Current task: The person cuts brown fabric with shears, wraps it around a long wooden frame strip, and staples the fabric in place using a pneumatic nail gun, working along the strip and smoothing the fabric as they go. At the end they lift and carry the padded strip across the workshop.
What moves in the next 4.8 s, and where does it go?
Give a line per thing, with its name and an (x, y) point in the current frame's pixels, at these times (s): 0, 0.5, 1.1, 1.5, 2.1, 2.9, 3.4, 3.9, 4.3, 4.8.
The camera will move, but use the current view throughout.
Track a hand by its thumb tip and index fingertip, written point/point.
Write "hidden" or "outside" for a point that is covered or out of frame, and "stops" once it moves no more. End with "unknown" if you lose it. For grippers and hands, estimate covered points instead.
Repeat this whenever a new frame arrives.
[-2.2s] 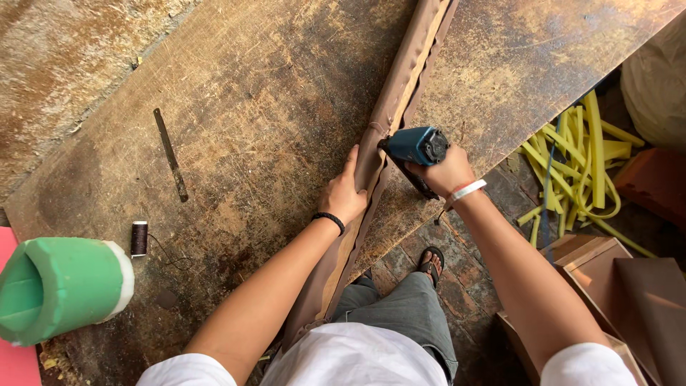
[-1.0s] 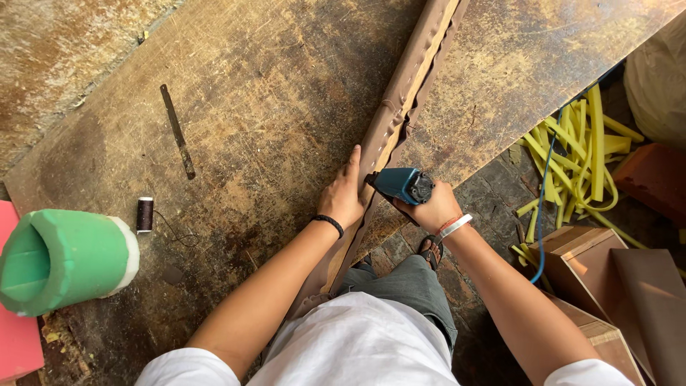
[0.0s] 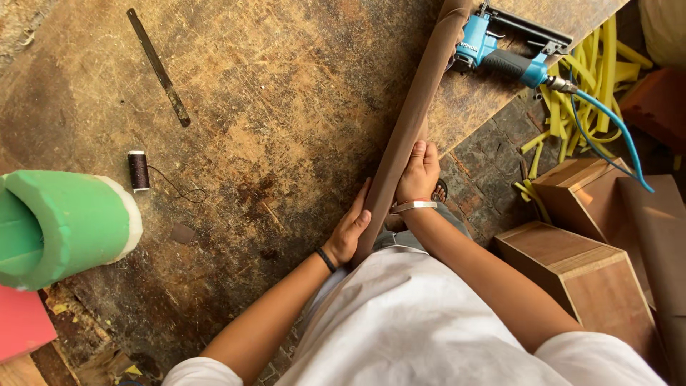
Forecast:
long brown padded wooden strip: (419, 102) (443, 25) (425, 19) (415, 34) (411, 59) (401, 81) (412, 40) stops
blue pneumatic staple gun: (502, 48) (502, 48) (459, 49) (426, 116) (396, 189) (380, 223) (387, 159) (299, 89) (181, 132) (106, 177)
left hand: (371, 214)/(368, 179) (411, 137)/(398, 94) (368, 151)/(354, 99) (367, 153)/(353, 96) (339, 167)/(339, 139) (326, 161)/(344, 146) (306, 154)/(302, 146) (309, 136)/(276, 120) (170, 215)/(171, 212) (72, 186)/(78, 176)
right hand: (424, 140)/(412, 152) (409, 131)/(400, 135) (466, 80)/(482, 50) (422, 138)/(430, 133) (400, 201)/(408, 186) (389, 232)/(391, 202) (387, 178)/(392, 170) (311, 93)/(298, 93) (222, 102)/(212, 106) (167, 154)/(169, 151)

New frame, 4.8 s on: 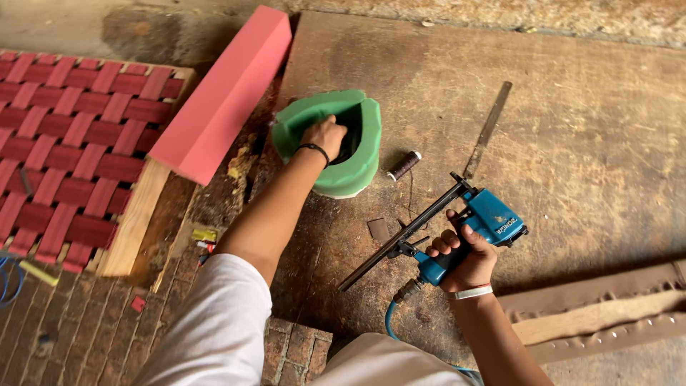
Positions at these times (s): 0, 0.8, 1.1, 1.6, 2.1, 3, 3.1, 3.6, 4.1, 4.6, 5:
long brown padded wooden strip: (606, 315) (606, 315) (606, 315) (606, 315) (606, 315) (606, 315) (606, 315) (606, 315) outside outside outside
blue pneumatic staple gun: (463, 231) (480, 263) (505, 292) (565, 342) (612, 357) (538, 370) (543, 371) outside outside outside outside
silver strip of staples: hidden (432, 217) (470, 242) (536, 309) hidden hidden hidden hidden hidden hidden hidden
left hand: (335, 140)/(342, 136) (410, 224)/(416, 217) (450, 249)/(456, 239) (521, 311)/(525, 299) (510, 317)/(527, 327) (443, 265)/(448, 273) (444, 267)/(449, 274) (449, 270)/(454, 275) (539, 311)/(539, 279) (568, 330)/(580, 314) (554, 357)/(574, 290)
right hand: (467, 228)/(451, 215) (486, 262)/(469, 243) (511, 297)/(493, 272) (580, 351)/(556, 321) (625, 359)/(601, 328) (524, 379)/outside (530, 381)/outside outside/(619, 375) outside outside outside

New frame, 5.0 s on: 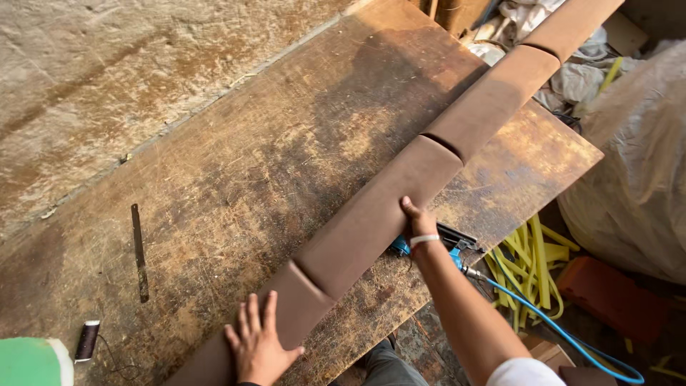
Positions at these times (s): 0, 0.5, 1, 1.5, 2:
long brown padded wooden strip: (423, 172) (479, 314) outside outside outside
left hand: (299, 351)/(271, 296) (274, 320)/(265, 318) outside outside outside
right hand: (405, 196)/(404, 194) (428, 376)/(423, 338) outside outside outside

